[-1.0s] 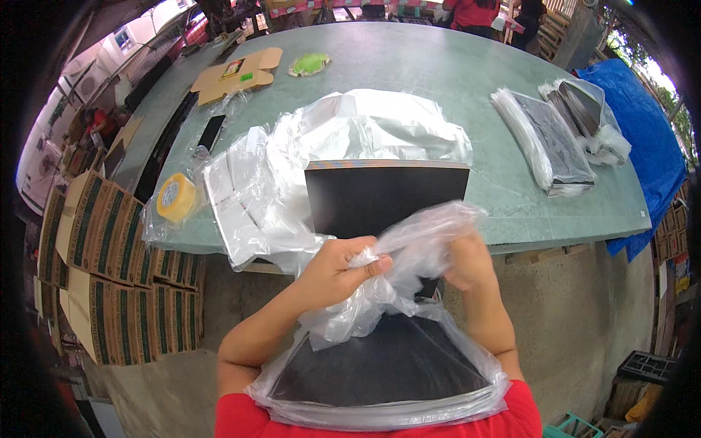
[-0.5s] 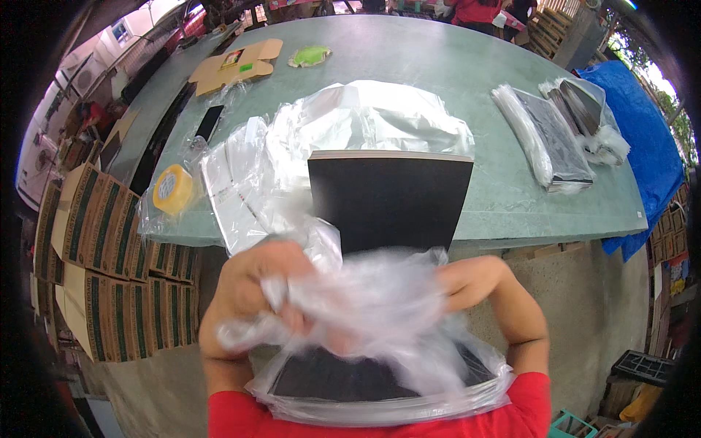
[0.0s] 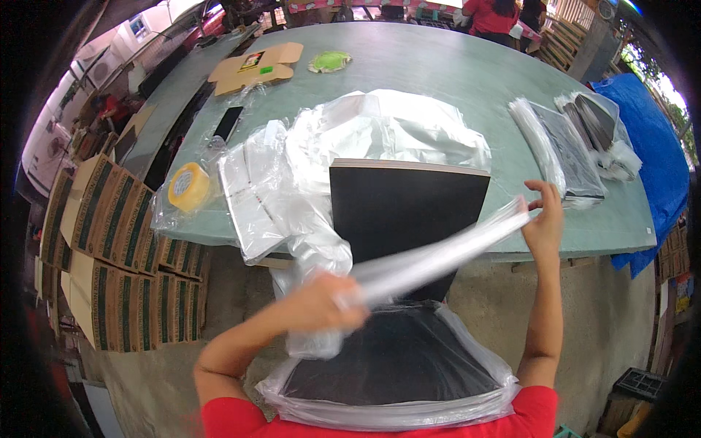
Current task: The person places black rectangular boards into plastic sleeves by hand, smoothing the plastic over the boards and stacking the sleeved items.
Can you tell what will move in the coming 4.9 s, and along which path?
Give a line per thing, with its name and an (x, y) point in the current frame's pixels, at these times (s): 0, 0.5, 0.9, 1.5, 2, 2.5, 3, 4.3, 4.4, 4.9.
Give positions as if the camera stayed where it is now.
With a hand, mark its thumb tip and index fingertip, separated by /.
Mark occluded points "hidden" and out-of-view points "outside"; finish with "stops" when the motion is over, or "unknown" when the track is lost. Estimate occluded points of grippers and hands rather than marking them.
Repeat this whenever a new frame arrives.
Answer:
black and white rectangular board: (405, 224) (399, 242) (402, 307) (392, 263) (391, 370) (396, 362) stops
clear plastic sleeve: (438, 260) (403, 214) (402, 305) (392, 263) (391, 370) (396, 362) stops
clear plastic sleeve: hidden hidden hidden hidden hidden (385, 262) (401, 266) (379, 285) (367, 276) (416, 300)
bunch of clear plastic sleeves: (315, 296) (319, 272) (295, 302) (283, 291) (282, 296) (321, 289) (342, 293) (313, 322) (272, 296) (277, 248)
left hand: (338, 302)/(337, 293) (294, 215)/(324, 177) (321, 305)/(328, 302) (295, 250)/(304, 238) (362, 307)/(356, 304) (324, 224)/(330, 231) (376, 264)/(364, 254) (324, 275)/(323, 280) (256, 249)/(258, 253) (380, 287)/(373, 284)
right hand: (500, 216)/(505, 196) (503, 222)/(489, 190) (449, 303)/(447, 298) (515, 246)/(470, 263) (401, 327)/(398, 315) (411, 288)/(405, 281) (430, 280)/(434, 277) (430, 277)/(422, 283) (443, 280)/(438, 289) (421, 283)/(414, 277)

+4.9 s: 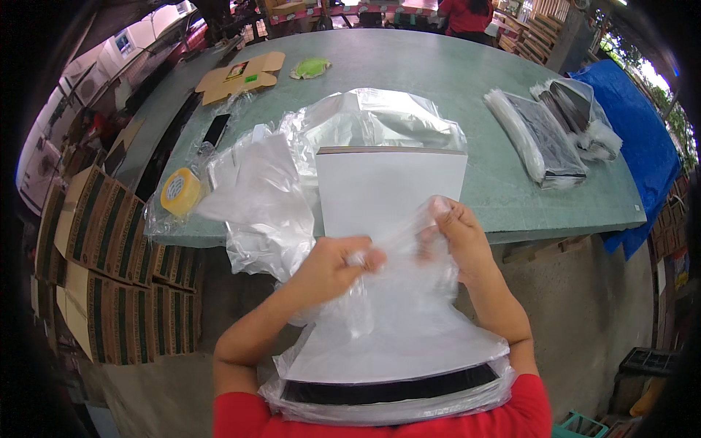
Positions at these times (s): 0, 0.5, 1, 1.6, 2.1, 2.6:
black and white rectangular board: (389, 208) (389, 208) (389, 208) (389, 235) (391, 351) (389, 349)
clear plastic sleeve: (405, 263) (382, 296) (415, 220) (390, 203) (391, 351) (389, 349)
bunch of clear plastic sleeves: (274, 224) (309, 301) (296, 310) (293, 259) (285, 310) (305, 310)
left hand: (372, 257)/(365, 257) (334, 312)/(351, 305) (315, 273)/(306, 265) (296, 219)/(303, 193) (328, 294)/(330, 295) (321, 283)/(315, 276)
right hand: (409, 245)/(402, 245) (425, 315)/(427, 301) (473, 210)/(469, 187) (488, 213)/(480, 193) (437, 295)/(434, 296) (453, 276)/(446, 274)

